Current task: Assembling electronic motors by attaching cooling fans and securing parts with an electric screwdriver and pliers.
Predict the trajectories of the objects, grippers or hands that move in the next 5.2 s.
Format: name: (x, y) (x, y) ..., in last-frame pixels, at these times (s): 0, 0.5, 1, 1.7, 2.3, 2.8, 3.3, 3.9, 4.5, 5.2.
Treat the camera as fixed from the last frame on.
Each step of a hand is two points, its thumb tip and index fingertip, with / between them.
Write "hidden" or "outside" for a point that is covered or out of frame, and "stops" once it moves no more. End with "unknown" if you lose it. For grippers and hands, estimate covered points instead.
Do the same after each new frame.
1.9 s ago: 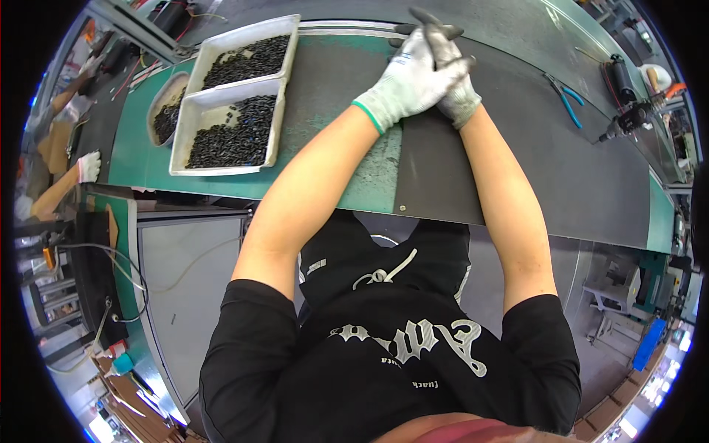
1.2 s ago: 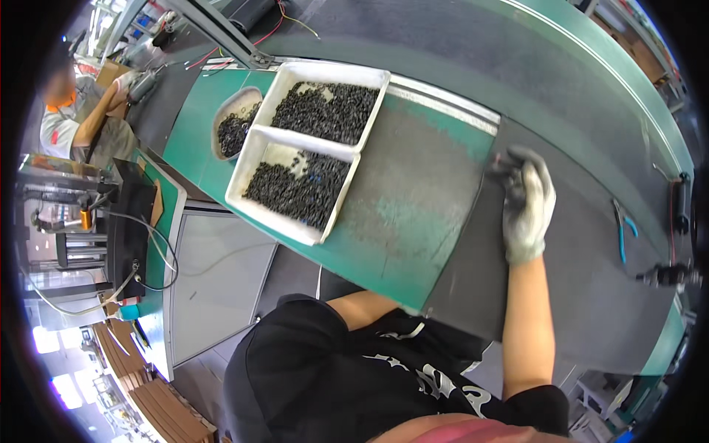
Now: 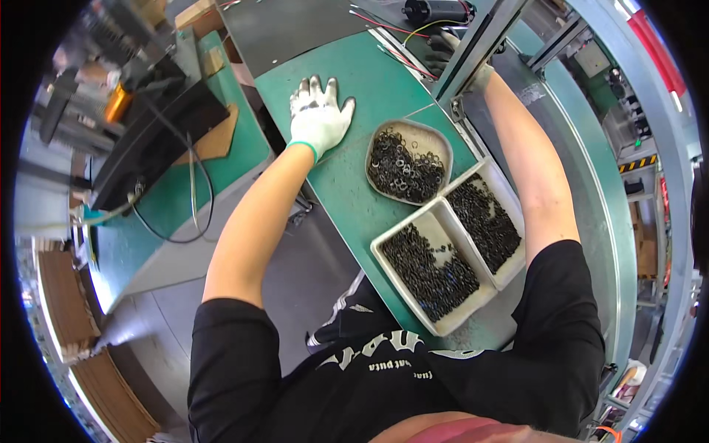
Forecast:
gray cylindrical motor with black fan and wires: (438, 10) (449, 12) (570, 197) (548, 335) (538, 344) (538, 344) (538, 344) (521, 359) (524, 362) (522, 366)
black power screwdriver with orange hose: (571, 417) (571, 417) (571, 417) (571, 417) (572, 412) (554, 438) (545, 432) (546, 421) (548, 411) (551, 400)
left hand: (358, 93)/(337, 71) (353, 99)/(333, 76) (347, 94)/(327, 72) (478, 204)/(488, 184) (494, 222)/(504, 204) (529, 392)/(528, 392) (525, 389)/(527, 394) (520, 370)/(515, 380) (515, 378)/(511, 379) (514, 380)/(509, 379)
right hand: (454, 34)/(439, 36) (459, 56)/(454, 57) (571, 256)/(578, 263) (504, 363)/(495, 368) (579, 412)/(588, 404) outside/(575, 437) outside/(568, 442) (562, 435)/(568, 427) (567, 421)/(571, 412) (567, 409)/(569, 400)

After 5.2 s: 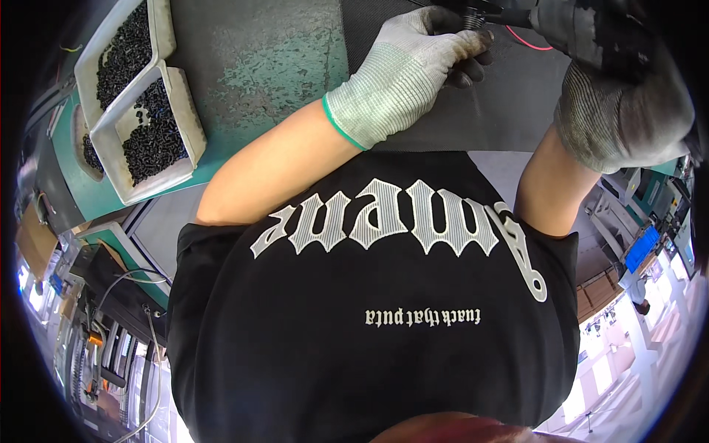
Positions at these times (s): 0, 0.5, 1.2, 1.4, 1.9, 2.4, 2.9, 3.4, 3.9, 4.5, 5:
gray cylindrical motor with black fan and wires: (471, 6) outside outside outside outside outside outside outside outside outside (471, 9)
black power screwdriver with orange hose: (598, 33) (638, 87) (607, 90) (609, 95) (626, 133) (651, 129) (652, 139) (648, 141) (642, 139) (635, 131) (635, 109)
left hand: (478, 38)/(480, 42) (484, 42)/(499, 57) (141, 114)/(130, 118) (134, 114)/(126, 117) (344, 80)/(336, 58) (483, 107)/(512, 102) (492, 52)/(498, 58) unknown

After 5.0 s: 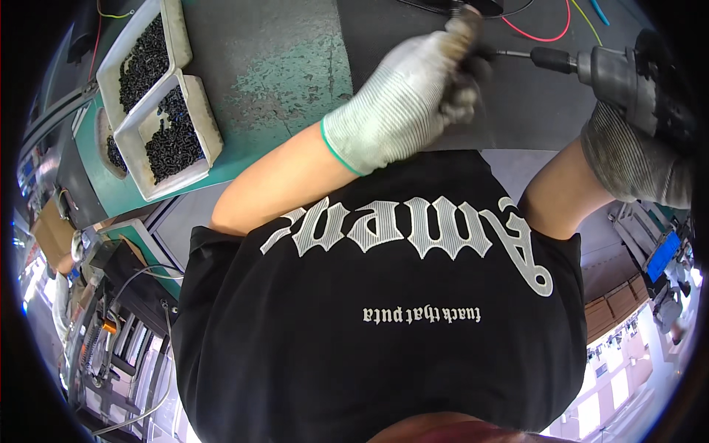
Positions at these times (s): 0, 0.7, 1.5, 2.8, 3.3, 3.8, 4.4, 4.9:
gray cylindrical motor with black fan and wires: (463, 4) (458, 3) outside outside stops
black power screwdriver with orange hose: (640, 89) (597, 25) hidden hidden hidden hidden hidden hidden
blue-handled pliers: (599, 10) (599, 10) (599, 10) outside outside outside (617, 41) (597, 22)
left hand: (477, 29)/(484, 73) (448, 12)/(475, 46) (468, 38)/(440, 34) (114, 136)/(107, 130) (115, 132)/(112, 133) (87, 141)/(99, 130) outside outside

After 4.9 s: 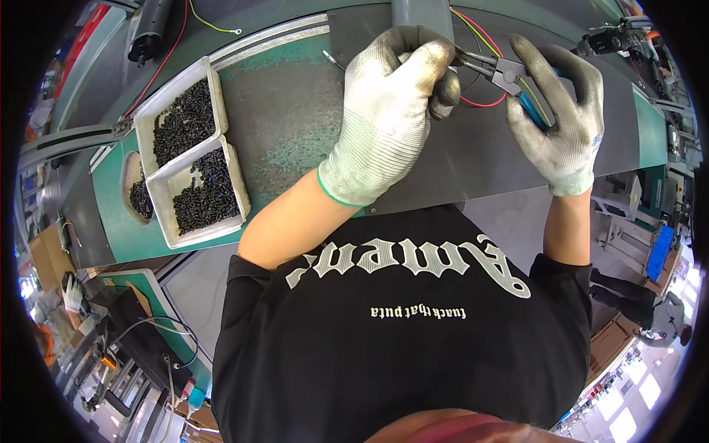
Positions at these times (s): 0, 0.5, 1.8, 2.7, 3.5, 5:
gray cylindrical motor with black fan and wires: (421, 13) (421, 13) (456, 52) (496, 106) (481, 122) outside
gray cylindrical motor with black fan and wires: (151, 27) (151, 27) (151, 27) (151, 27) (151, 27) outside
blue-handled pliers: (515, 84) (516, 85) (569, 119) (598, 135) (537, 59) (537, 59)
small black retaining ring: (454, 56) (453, 57) hidden (528, 93) (515, 108) hidden
left hand: (440, 48)/(448, 49) (440, 49)/(444, 53) (533, 71)/outside (511, 178)/(555, 75) (496, 201)/(501, 29) (136, 259)/(136, 245)
right hand: (518, 96)/(517, 42) (521, 98)/(518, 46) (547, 156)/(527, 106) (616, 165)/(597, 96) (471, 132)/(493, 73) (195, 15)/(208, 9)

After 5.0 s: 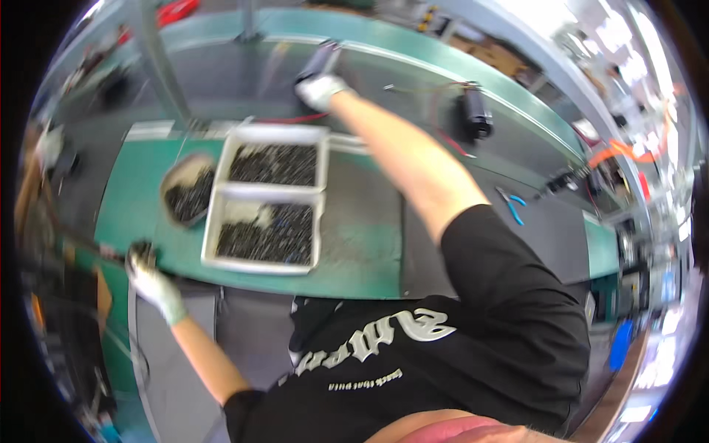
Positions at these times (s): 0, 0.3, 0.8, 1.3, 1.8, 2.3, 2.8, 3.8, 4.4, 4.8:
gray cylindrical motor with black fan and wires: (320, 64) (314, 66) (356, 76) (434, 170) (427, 184) (427, 184) (427, 184) (436, 181) (438, 181) (444, 189)
black power screwdriver with orange hose: (561, 182) (561, 182) (561, 182) (561, 182) (561, 182) (555, 172) (551, 172) (540, 204) (543, 206) (533, 230)
left hand: (131, 256)/(133, 244) (146, 230)/(136, 228) (147, 229)/(136, 227) (250, 166)/(232, 141) (267, 154)/(260, 142) (251, 161)/(247, 138) (319, 206)/(315, 196) (436, 226)/(440, 227) (439, 230)/(441, 235) (446, 244)/(456, 259)
right hand: (301, 91)/(307, 94) (276, 95)/(284, 103) (362, 98)/(368, 96) (431, 235)/(440, 238) (532, 203)/(524, 195) (559, 163)/(573, 156) (533, 174)/(536, 166) (534, 201)/(538, 180) (535, 202)/(537, 181) (548, 220)/(545, 197)

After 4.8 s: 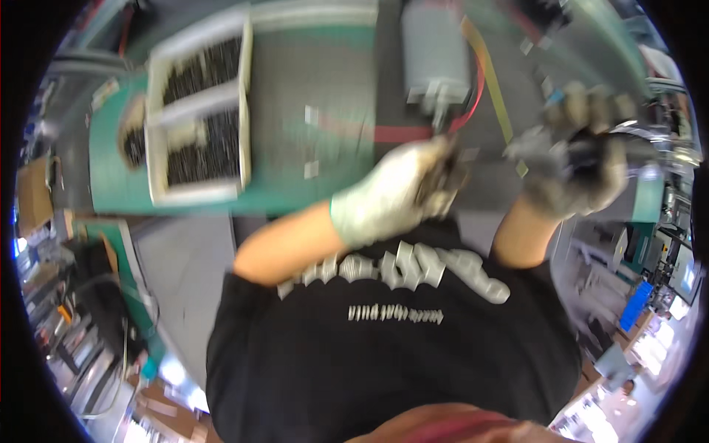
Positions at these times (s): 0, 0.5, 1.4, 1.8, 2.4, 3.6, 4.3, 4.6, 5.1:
gray cylindrical motor with black fan and wires: (435, 53) (427, 88) (434, 97) (435, 101) (413, 58) stops
black power screwdriver with orange hose: (582, 155) (540, 107) (536, 103) (550, 107) (571, 115) (576, 137) (540, 125) (543, 132) (554, 133)
left hand: (440, 136)/(455, 159) (425, 122)/(437, 127) (442, 128)/(449, 135) (447, 132)/(452, 138) (444, 124)/(455, 136) (449, 150)/(447, 134) (442, 145)/(440, 148) (448, 148)/(453, 161) (446, 143)/(451, 168)
right hand: (610, 146)/(609, 99) (603, 126)/(603, 83) (616, 115)/(612, 78) unknown

